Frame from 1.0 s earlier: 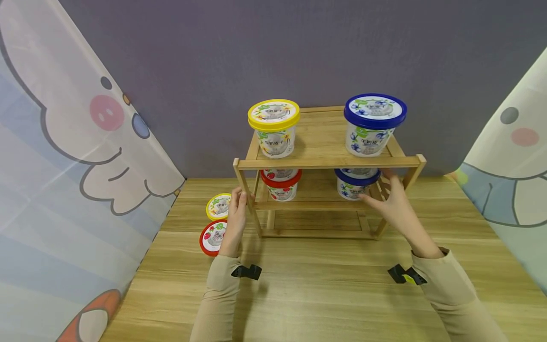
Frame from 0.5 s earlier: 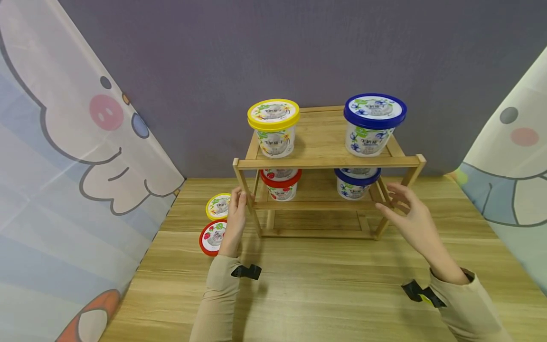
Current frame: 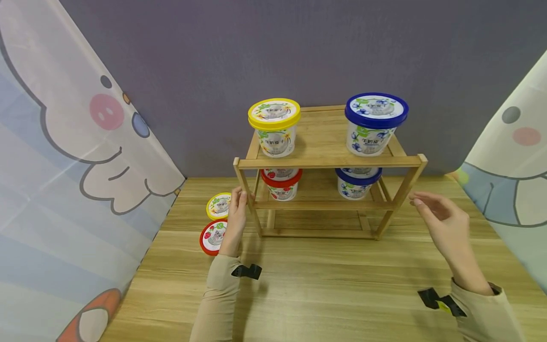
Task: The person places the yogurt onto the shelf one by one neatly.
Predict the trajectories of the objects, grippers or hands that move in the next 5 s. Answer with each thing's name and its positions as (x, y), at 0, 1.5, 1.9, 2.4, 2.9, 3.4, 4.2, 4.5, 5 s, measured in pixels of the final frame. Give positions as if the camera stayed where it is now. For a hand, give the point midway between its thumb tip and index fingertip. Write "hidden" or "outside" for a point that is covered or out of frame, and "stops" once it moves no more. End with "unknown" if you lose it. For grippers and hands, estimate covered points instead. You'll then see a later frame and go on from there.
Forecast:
left hand: (244, 190) (244, 191) (238, 191) (232, 203) (218, 217) (213, 231) (215, 241) (217, 243) (217, 245)
right hand: (422, 198) (414, 182) stops

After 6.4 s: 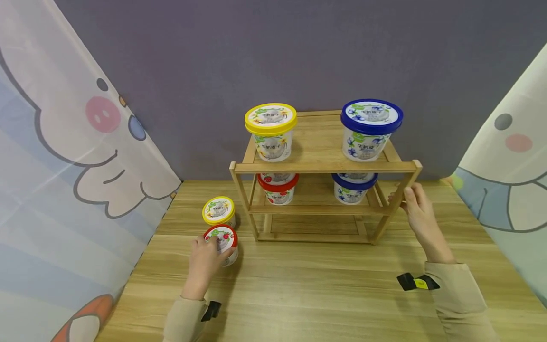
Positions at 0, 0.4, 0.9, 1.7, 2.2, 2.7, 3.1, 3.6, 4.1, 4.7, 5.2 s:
yogurt tub with red lid: (221, 244) (222, 245) (222, 244) (223, 245) (223, 245) (223, 245) (224, 245) (224, 244) (229, 244) (243, 245) (267, 241)
left hand: (220, 250) (222, 249) (223, 247) (219, 249) (220, 251) (221, 251) (221, 251) (221, 250) (228, 251) (246, 253) (270, 250)

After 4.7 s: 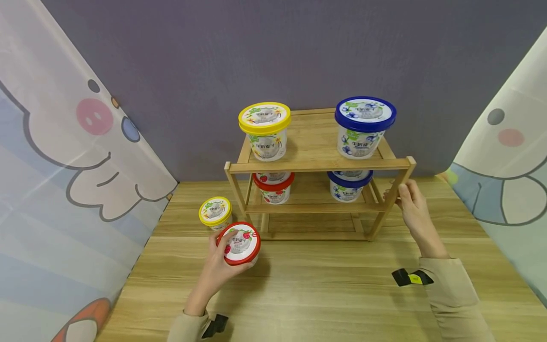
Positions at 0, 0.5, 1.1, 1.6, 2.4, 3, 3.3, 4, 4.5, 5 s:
yogurt tub with red lid: (239, 245) (263, 241) (290, 239) (307, 239) (332, 233) (340, 228) (341, 225) (346, 219) stops
left hand: (242, 253) (267, 250) (297, 248) (314, 247) (340, 240) (348, 233) (349, 229) (351, 215) (355, 211) (355, 212)

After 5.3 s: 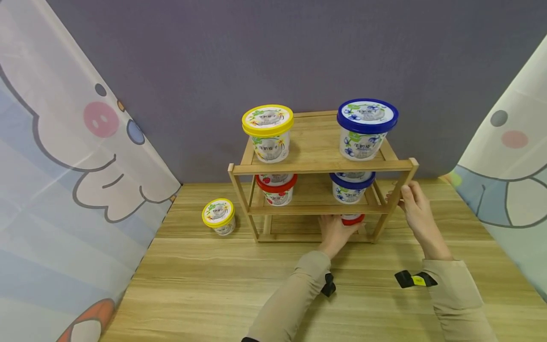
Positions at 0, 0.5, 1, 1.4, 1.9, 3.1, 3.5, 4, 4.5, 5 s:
left hand: (356, 212) (351, 216) (347, 224) (338, 227) (328, 235) (270, 236) (251, 232) (233, 225) (223, 221) (220, 217)

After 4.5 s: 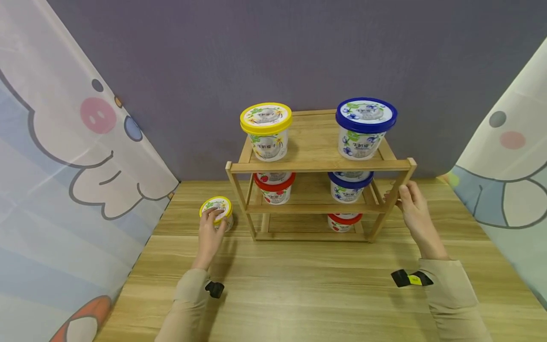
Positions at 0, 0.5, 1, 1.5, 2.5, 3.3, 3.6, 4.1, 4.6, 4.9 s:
left hand: (220, 219) (218, 215) (220, 214) (220, 213) (217, 213) (214, 215) (213, 214) (211, 212) (210, 217) (211, 220)

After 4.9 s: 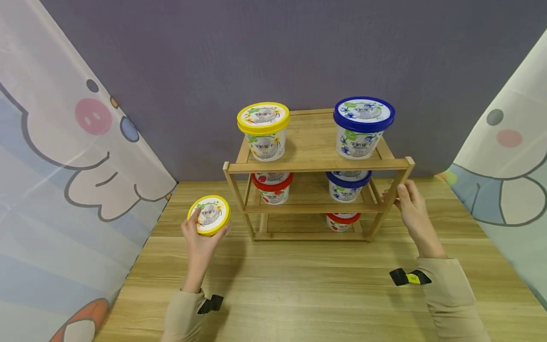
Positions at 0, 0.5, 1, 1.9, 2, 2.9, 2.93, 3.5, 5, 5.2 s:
yogurt tub with yellow lid: (210, 218) (215, 223) (235, 230) (273, 238) (275, 238) (278, 224) (278, 224) (279, 220) stops
left hand: (209, 221) (215, 229) (236, 237) (276, 246) (278, 245) (280, 227) (280, 227) (279, 218) (281, 213) (282, 214)

